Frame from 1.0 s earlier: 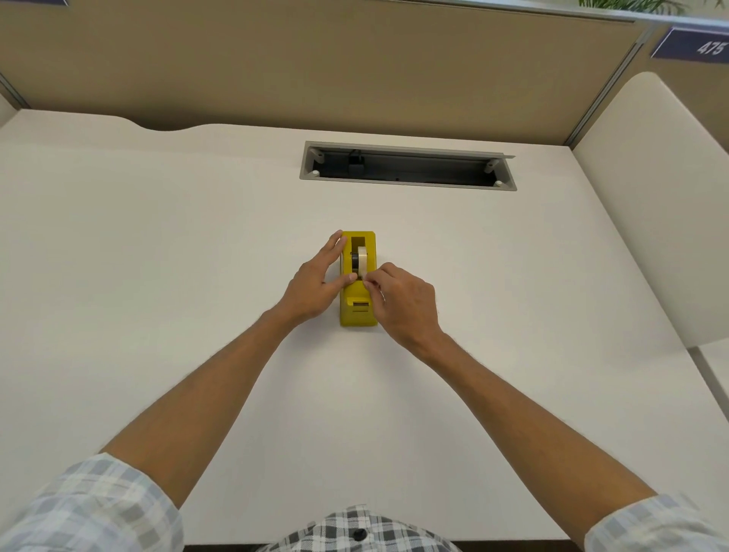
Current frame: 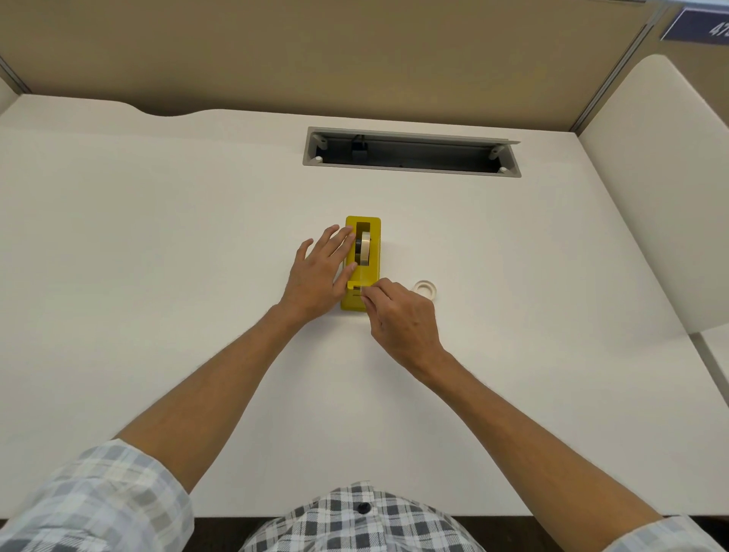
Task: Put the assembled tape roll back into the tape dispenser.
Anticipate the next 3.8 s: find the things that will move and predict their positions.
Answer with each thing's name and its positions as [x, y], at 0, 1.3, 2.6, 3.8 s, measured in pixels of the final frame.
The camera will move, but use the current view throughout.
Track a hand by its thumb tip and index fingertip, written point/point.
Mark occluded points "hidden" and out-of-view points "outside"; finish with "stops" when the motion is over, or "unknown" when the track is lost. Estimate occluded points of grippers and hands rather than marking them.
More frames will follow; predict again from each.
left hand: [352, 263]/[350, 233] [352, 263]/[349, 233] [345, 289]/[350, 278] [351, 310]/[353, 283]
right hand: [371, 296]/[371, 298] [373, 301]/[369, 299] [365, 311]/[368, 316] [362, 298]/[377, 288]

